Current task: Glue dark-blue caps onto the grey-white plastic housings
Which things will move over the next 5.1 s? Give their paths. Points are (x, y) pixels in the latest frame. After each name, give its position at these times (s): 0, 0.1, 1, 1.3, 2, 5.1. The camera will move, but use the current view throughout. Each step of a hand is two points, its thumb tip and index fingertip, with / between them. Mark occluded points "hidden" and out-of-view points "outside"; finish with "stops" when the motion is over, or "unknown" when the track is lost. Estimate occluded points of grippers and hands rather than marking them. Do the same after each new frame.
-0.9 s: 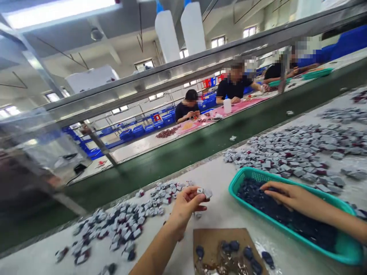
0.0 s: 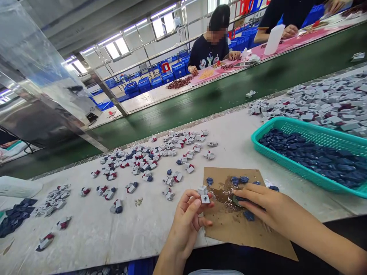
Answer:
grey-white plastic housing: (204, 195) (199, 192) (210, 202) (217, 203) (225, 215) hidden
dark-blue cap: (239, 199) (236, 198) (226, 206) (230, 204) (232, 217) hidden
left hand: (202, 196)/(198, 197) (200, 195)/(192, 196) (216, 211)/(205, 189) (223, 213)/(215, 195) (222, 207)/(231, 219) (165, 135)/(163, 138)
right hand: (241, 198)/(229, 194) (243, 200)/(229, 195) (224, 211)/(229, 215) (223, 207)/(230, 215) (205, 156)/(195, 181) (297, 154)/(294, 160)

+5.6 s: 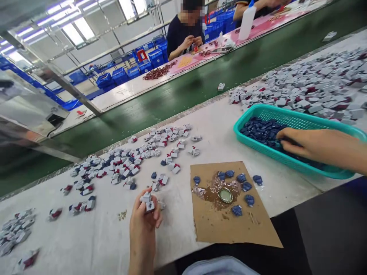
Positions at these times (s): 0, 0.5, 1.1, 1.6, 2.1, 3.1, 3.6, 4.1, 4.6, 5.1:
grey-white plastic housing: (147, 201) (193, 212) (200, 220) (207, 222) (200, 233) (109, 228) hidden hidden hidden hidden
dark-blue cap: hidden (225, 193) (217, 219) (217, 219) (206, 229) (117, 223) hidden hidden hidden hidden
grey-white plastic housing: (221, 87) (221, 87) (221, 87) (221, 87) (221, 87) (221, 87) (221, 87) (180, 110) (130, 138) (162, 198)
left hand: (148, 196)/(149, 189) (201, 216)/(194, 211) (217, 234)/(198, 208) (226, 233)/(210, 217) (193, 223)/(207, 224) (120, 226)/(119, 224) unknown
right hand: (279, 143)/(276, 140) (229, 195)/(233, 205) (210, 216)/(223, 222) (211, 223)/(222, 230) (199, 214)/(210, 224) unknown

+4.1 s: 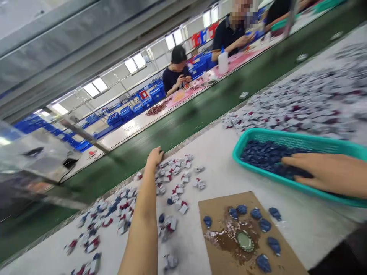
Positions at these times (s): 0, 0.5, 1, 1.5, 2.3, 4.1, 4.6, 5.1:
grey-white plastic housing: (154, 160) (142, 172) (170, 251) (196, 258) (210, 270) outside hidden hidden
dark-blue cap: hidden hidden hidden (250, 244) (236, 253) outside hidden hidden
grey-white plastic housing: (244, 95) (244, 95) (244, 95) (244, 95) (244, 95) (244, 95) (244, 95) (182, 137)
left hand: (164, 148)/(161, 145) (148, 166)/(145, 166) (169, 235)/(174, 229) (201, 262)/(193, 242) outside/(215, 256) outside (159, 161)/(152, 149) (182, 138)/(178, 136)
right hand: (293, 169)/(290, 171) (296, 174)/(296, 178) (292, 174)/(290, 169) (249, 247)/(254, 244) (228, 242)/(250, 260) unknown

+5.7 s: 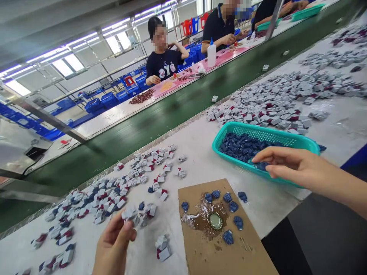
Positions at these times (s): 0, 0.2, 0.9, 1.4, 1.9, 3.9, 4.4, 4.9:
grey-white plastic housing: (130, 215) (157, 231) (178, 239) (183, 253) (184, 254) outside stops
dark-blue cap: hidden (230, 214) (217, 228) (207, 239) (207, 244) hidden hidden hidden
grey-white plastic housing: (214, 99) (214, 99) (214, 99) (214, 99) (214, 99) (214, 99) (160, 129) (164, 161)
left hand: (133, 212)/(130, 209) (160, 235)/(156, 229) (193, 241)/(184, 225) (207, 255)/(189, 237) (213, 262)/(193, 244) (61, 269)/(34, 260) (162, 130)/(158, 127) (139, 172)/(140, 175)

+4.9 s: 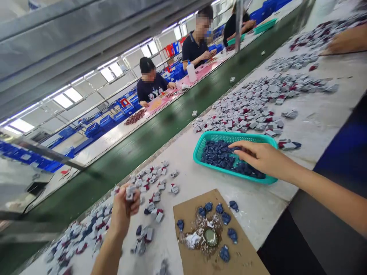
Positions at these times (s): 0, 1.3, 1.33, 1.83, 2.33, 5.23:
grey-white plastic housing: (131, 193) (175, 272) (175, 272) outside outside outside
dark-blue cap: hidden (193, 265) (193, 264) (198, 269) outside outside
grey-white plastic housing: (195, 113) (195, 113) (195, 113) (195, 113) (195, 113) (160, 260)
left hand: (131, 196)/(133, 199) outside/(176, 262) outside/(176, 261) outside/(179, 269) outside/(183, 268) (145, 259)/(159, 259)
right hand: (232, 155)/(226, 154) (184, 272)/(191, 274) (184, 274)/outside (192, 271)/outside outside (203, 240)/(194, 244)

